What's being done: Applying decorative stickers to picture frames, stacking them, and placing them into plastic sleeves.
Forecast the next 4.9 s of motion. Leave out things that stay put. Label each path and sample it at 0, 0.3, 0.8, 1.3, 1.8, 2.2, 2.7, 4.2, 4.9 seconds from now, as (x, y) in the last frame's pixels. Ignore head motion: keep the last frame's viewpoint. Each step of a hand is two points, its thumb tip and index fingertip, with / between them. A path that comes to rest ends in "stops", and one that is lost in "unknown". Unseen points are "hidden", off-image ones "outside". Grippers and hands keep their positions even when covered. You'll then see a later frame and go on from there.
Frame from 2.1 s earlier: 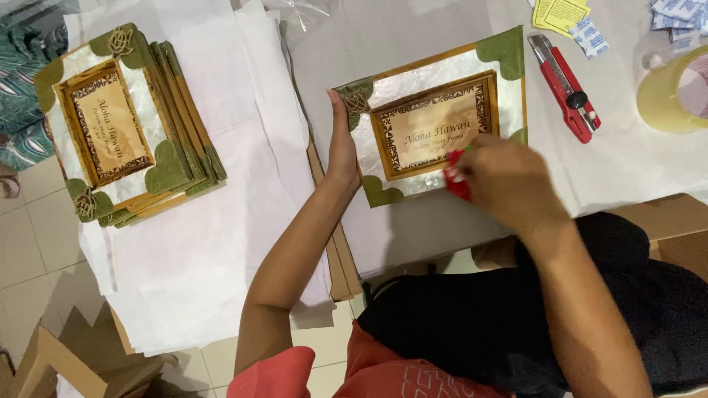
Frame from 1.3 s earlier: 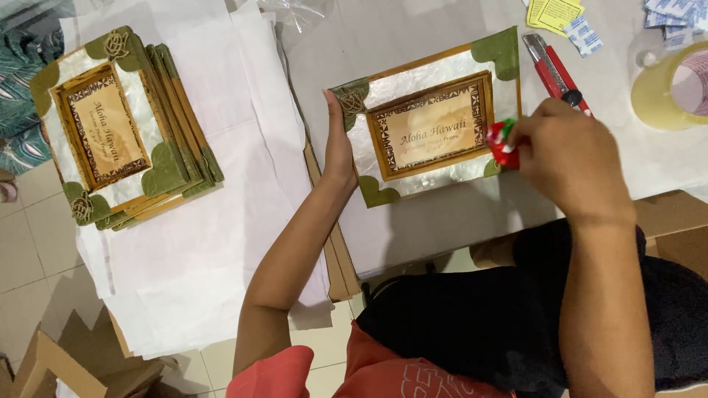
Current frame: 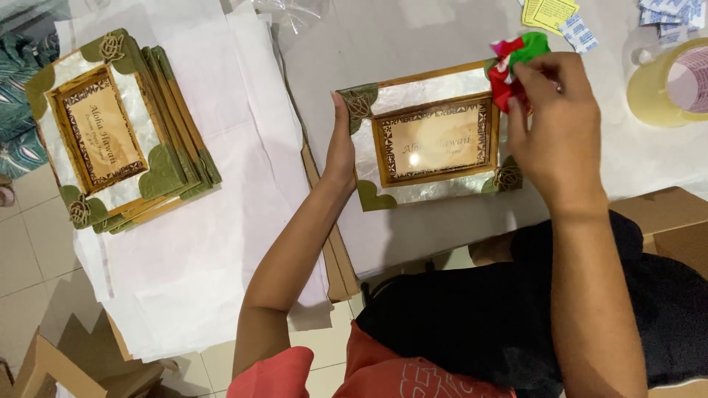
red, green and yellow cloth: (515, 66) (442, 75) (446, 72) (446, 72) (400, 87) (505, 66) (423, 77) (510, 117) (400, 173)
right hand: (517, 100)/(517, 63) (441, 123)/(440, 89) (415, 152)/(444, 84) (404, 147)/(442, 86) (383, 158)/(402, 98) (434, 121)/(496, 81) (403, 148)/(419, 88) (450, 173)/(503, 126) (383, 231)/(387, 187)

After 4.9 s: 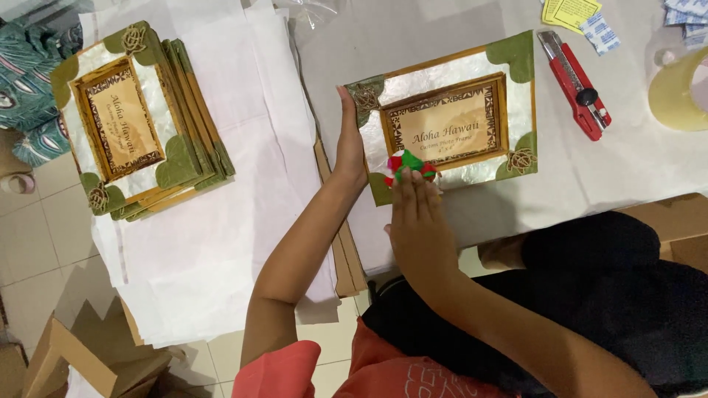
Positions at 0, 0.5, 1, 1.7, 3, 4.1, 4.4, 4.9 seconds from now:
green and white Aloha Hawaii picture frame: (445, 125) (445, 125) (444, 124) (441, 118) (442, 113) (452, 65) (442, 90) (439, 94)
red, green and yellow cloth: (409, 168) (379, 123) (387, 153) (379, 117) (381, 113) (398, 62) (470, 43) (472, 61)
left hand: (341, 86)/(340, 91) (340, 88)/(340, 90) (361, 80)/(356, 84) (358, 86)/(353, 84) (332, 77)/(356, 99) (346, 20)/(398, 51) (336, 50)/(366, 83) (337, 35)/(367, 80)
right hand: (391, 226)/(396, 182) (366, 194)/(368, 139) (382, 218)/(374, 169) (367, 184)/(365, 133) (363, 167)/(370, 122) (379, 104)/(396, 62) (429, 89)/(466, 49) (425, 106)/(464, 71)

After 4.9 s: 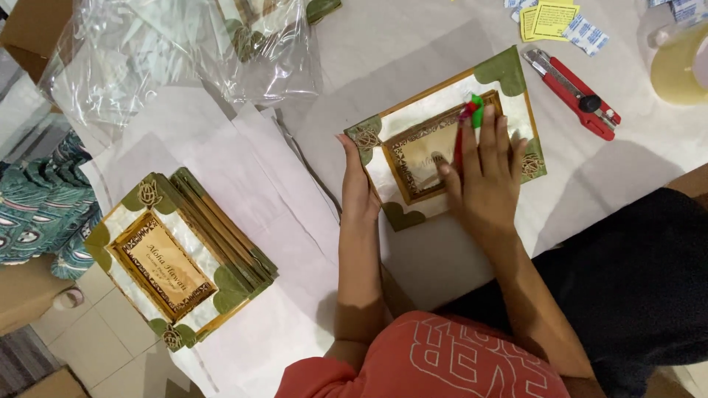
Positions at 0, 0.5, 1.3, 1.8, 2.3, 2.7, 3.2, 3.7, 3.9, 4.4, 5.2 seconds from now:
green and white Aloha Hawaii picture frame: (446, 145) (448, 148) (448, 146) (450, 145) (453, 146) (454, 146) (449, 149) (458, 145) (461, 145) (459, 145) (455, 146)
red, green and yellow cloth: (471, 112) (426, 144) (449, 127) (411, 153) (475, 123) (413, 155) (501, 123) (430, 193) (441, 189) (433, 199) (493, 180)
left hand: (337, 133)/(369, 142) (339, 132)/(372, 137) (345, 137)/(352, 144) (349, 130)/(364, 137) (355, 133)/(350, 148) (351, 130)/(365, 139) (342, 143)/(360, 148) (361, 120)/(365, 128) (364, 122)/(359, 131) (361, 132)/(359, 137) (348, 136)/(376, 132)
right hand: (439, 165)/(465, 120) (413, 193)/(423, 147) (430, 167)/(442, 127) (398, 200)/(397, 161) (444, 167)/(465, 126) (398, 202)/(408, 160) (467, 157)/(501, 118) (401, 238)/(402, 203) (422, 224)/(418, 208) (422, 220)/(421, 213) (494, 191)/(490, 184)

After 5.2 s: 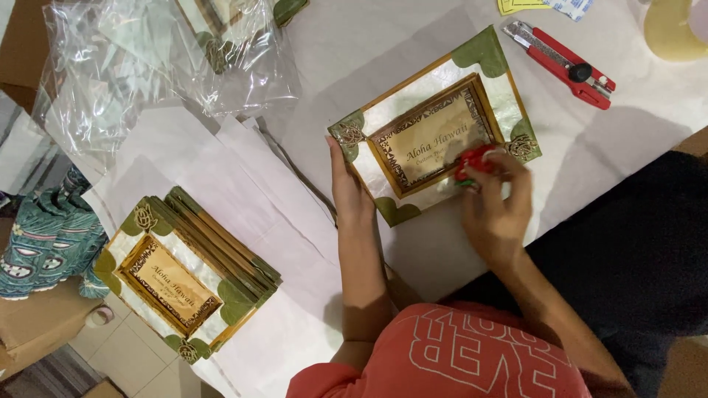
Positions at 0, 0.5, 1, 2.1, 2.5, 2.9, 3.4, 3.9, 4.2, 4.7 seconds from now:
green and white Aloha Hawaii picture frame: (435, 133) (433, 130) (432, 130) (433, 131) (425, 132) (420, 131) (423, 128) (419, 129) (417, 135) (421, 137)
red, green and yellow cloth: (475, 165) (447, 178) (448, 181) (452, 175) (446, 176) (446, 180) (400, 190) (444, 163) (406, 188) (410, 187)
left hand: (322, 136)/(354, 127) (326, 134)/(344, 130) (320, 139)/(348, 131) (318, 137)/(347, 128) (318, 133)/(350, 120) (320, 131)/(327, 134) (322, 129)/(318, 125) (324, 127)/(326, 128) (317, 134)/(350, 117) (317, 139)/(326, 135)
right hand: (477, 176)/(472, 168) (453, 180)/(444, 180) (452, 185)/(443, 184) (466, 173)/(455, 171) (456, 176)/(443, 174) (438, 181)/(434, 184) (397, 205)/(394, 205) (442, 180)/(434, 170) (407, 205)/(399, 200) (414, 203)/(406, 200)

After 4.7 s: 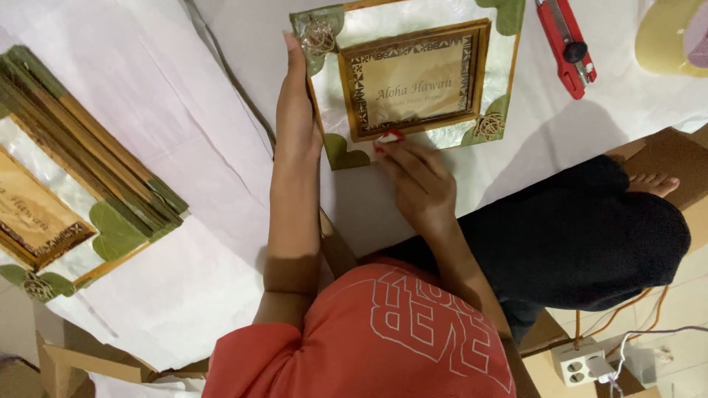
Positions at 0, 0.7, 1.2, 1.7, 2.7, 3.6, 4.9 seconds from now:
red, green and yellow cloth: (388, 138) (419, 117) (367, 136) (465, 112) (445, 114) (342, 73) (398, 42)
left hand: (288, 41)/(290, 41) (287, 38)/(296, 42) (285, 41)/(296, 41) (281, 37)/(295, 39) (284, 40)/(294, 40) (283, 41)/(307, 44) (287, 34)/(307, 36)
right hand: (388, 158)/(379, 153) (420, 146)/(402, 135) (383, 169)/(356, 156) (454, 144)/(458, 109) (388, 160)/(429, 119) (330, 122)/(315, 86) (428, 43)/(391, 22)

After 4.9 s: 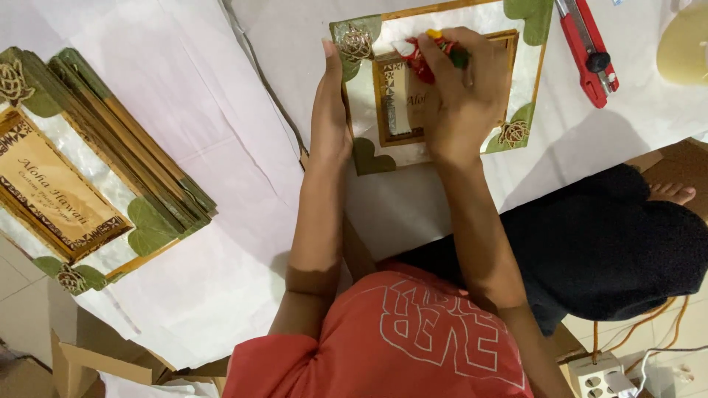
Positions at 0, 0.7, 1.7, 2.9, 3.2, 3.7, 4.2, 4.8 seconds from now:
red, green and yellow cloth: (429, 53) (469, 15) (509, 7) (521, 74) (541, 16) (526, 60) (525, 38) (528, 33)
left hand: (325, 44)/(337, 47) (326, 50)/(335, 45) (328, 58)/(326, 51) (319, 57)/(324, 52) (330, 59)/(329, 51) (324, 55)/(331, 53) stops
right hand: (458, 54)/(424, 34) (487, 27)/outside (502, 24)/outside (528, 83)/(545, 47) (551, 26)/outside (536, 78)/(551, 31) (540, 63)/(554, 5) (538, 65)/(560, 1)

